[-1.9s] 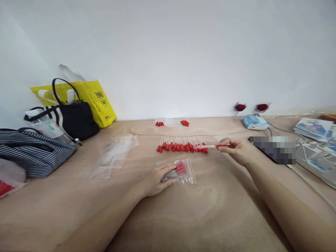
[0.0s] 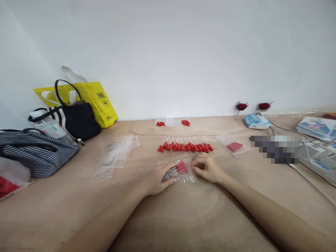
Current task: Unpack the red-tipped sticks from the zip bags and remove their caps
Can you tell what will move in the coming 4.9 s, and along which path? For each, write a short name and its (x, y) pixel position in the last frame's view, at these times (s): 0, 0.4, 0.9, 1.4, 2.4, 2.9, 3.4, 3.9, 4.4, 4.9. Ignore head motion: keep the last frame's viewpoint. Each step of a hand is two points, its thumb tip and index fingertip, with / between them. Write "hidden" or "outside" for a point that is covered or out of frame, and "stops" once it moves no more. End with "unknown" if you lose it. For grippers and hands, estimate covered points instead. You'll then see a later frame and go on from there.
clear zip bag: (178, 172) (178, 172) (178, 173) (178, 173) (174, 172) (171, 172) stops
bunch of red-tipped sticks: (177, 169) (177, 169) (180, 175) (189, 172) (203, 168) (204, 166) (219, 142) (210, 143) (209, 143) (214, 141)
right hand: (192, 168)/(192, 170) (186, 174)/(183, 165) (187, 185)/(187, 170) (195, 179)/(194, 171) (207, 174)/(203, 168) (206, 170)/(204, 168) (216, 143)/(216, 142) (208, 144)/(207, 142) (207, 143)/(207, 141) (211, 140)/(211, 140)

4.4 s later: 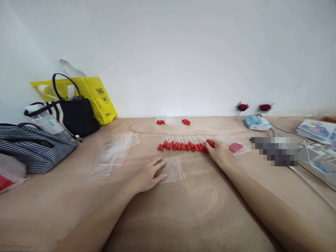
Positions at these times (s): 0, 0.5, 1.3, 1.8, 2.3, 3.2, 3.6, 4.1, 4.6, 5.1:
clear zip bag: (170, 169) (170, 169) (167, 170) (137, 163) (109, 157) (103, 160) hidden hidden hidden hidden
clear zip bag: (235, 146) (235, 146) (235, 146) (233, 145) (239, 145) (192, 183) (194, 185) (191, 175) (190, 175) (192, 170)
left hand: (166, 175)/(166, 163) (166, 175)/(167, 162) (164, 165)/(162, 157) unknown
right hand: (207, 143)/(207, 140) (212, 140)/(212, 140) (223, 141)/(221, 145) (231, 144)/(243, 146) (240, 139)/(245, 143) (194, 170)/(201, 176) (195, 187)/(188, 173) (189, 181)/(186, 164) (190, 181)/(187, 164) (189, 176)/(187, 162)

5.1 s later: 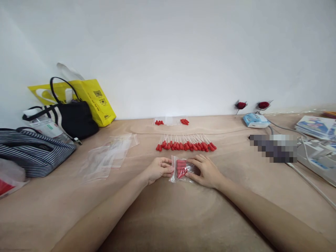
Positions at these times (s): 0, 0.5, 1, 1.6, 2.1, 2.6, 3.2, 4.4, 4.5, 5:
clear zip bag: (186, 170) (187, 175) (189, 175) (191, 177) (190, 176) (187, 170) (186, 167) stops
bunch of red-tipped sticks: hidden hidden hidden hidden hidden (186, 173) (184, 170) (182, 167) (182, 166) (176, 166)
left hand: (178, 170)/(173, 164) (181, 173)/(176, 168) (180, 167)/(176, 169) (174, 167)/(175, 172) (171, 166)/(171, 170) (173, 167)/(175, 168) (176, 173)/(181, 162) (178, 174)/(184, 169) (178, 172)/(183, 168) (173, 168)/(178, 166)
right hand: (187, 176)/(185, 162) (179, 166)/(171, 167) (181, 163)/(178, 166) (178, 167)/(176, 168) (183, 168)/(178, 162) (196, 188)/(188, 165) (196, 172)/(191, 162) (193, 169)/(190, 162) stops

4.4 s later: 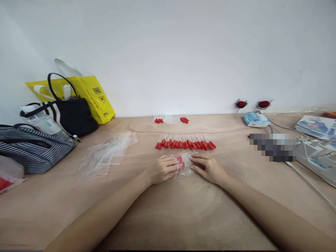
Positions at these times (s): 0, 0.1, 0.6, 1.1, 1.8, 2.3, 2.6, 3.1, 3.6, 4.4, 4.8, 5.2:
bunch of red-tipped sticks: (182, 165) (181, 164) (175, 164) (164, 166) (143, 151) (154, 141) (156, 142) stops
red-tipped stick: hidden hidden hidden (163, 168) (151, 143) stops
left hand: (177, 172)/(183, 167) (177, 170)/(183, 167) (172, 166)/(177, 164) (165, 168)/(165, 164) (148, 152)/(142, 152) (159, 143)/(153, 142) (157, 141)/(151, 139) (157, 153)/(153, 142) (156, 153)/(153, 148) (174, 164)/(168, 153) (173, 160)/(167, 164) (179, 169)/(183, 159)

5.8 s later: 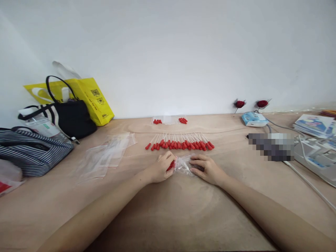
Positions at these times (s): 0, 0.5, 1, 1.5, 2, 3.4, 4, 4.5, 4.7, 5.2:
clear zip bag: (184, 165) (181, 167) (182, 167) (182, 167) (182, 167) (182, 166) (181, 168) (178, 175) (173, 172) (106, 156)
bunch of red-tipped sticks: (173, 165) (165, 166) (156, 165) (154, 166) (136, 163) (154, 145) stops
left hand: (172, 168)/(176, 165) (165, 167)/(168, 165) (158, 170)/(158, 162) (152, 172)/(150, 171) (146, 161)/(139, 165) (154, 139)/(152, 141) (162, 153)/(161, 153) (173, 177)/(173, 160) (165, 166)/(168, 161) (101, 161)/(97, 159)
right hand: (192, 171)/(188, 163) (194, 177)/(188, 165) (198, 175)/(192, 164) (197, 175)/(192, 164) (197, 175)/(192, 164) (196, 175)/(192, 164) (196, 177)/(190, 166) stops

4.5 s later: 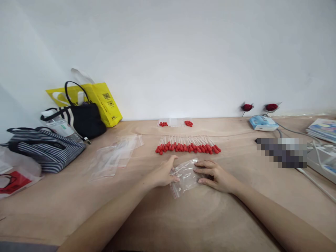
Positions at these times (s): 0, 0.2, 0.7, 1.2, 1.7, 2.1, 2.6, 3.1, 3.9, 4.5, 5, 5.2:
clear zip bag: (185, 177) (180, 174) (115, 155) stops
red-tipped stick: hidden hidden hidden hidden hidden (164, 144) (184, 168) (183, 165) (185, 169) (184, 168) (164, 155) (163, 154)
left hand: (179, 179)/(180, 162) (171, 168)/(174, 163) (111, 160)/(107, 158) (173, 179)/(178, 166) (168, 147)/(165, 147) (167, 142)/(166, 145) (174, 168)/(175, 168) (181, 168)/(184, 162) (180, 169)/(186, 168) (178, 168)/(185, 168) (168, 159)/(164, 157) (167, 155)/(161, 154)
right hand: (201, 183)/(194, 172) (201, 181)/(194, 171) (201, 181)/(194, 170) (201, 176)/(195, 164) (200, 176)/(195, 165) (201, 176)/(195, 165) (196, 173)/(192, 161) (190, 168)/(185, 165) (190, 170)/(184, 169) (190, 170)/(184, 169) (199, 161)/(191, 156) (198, 161)/(192, 161)

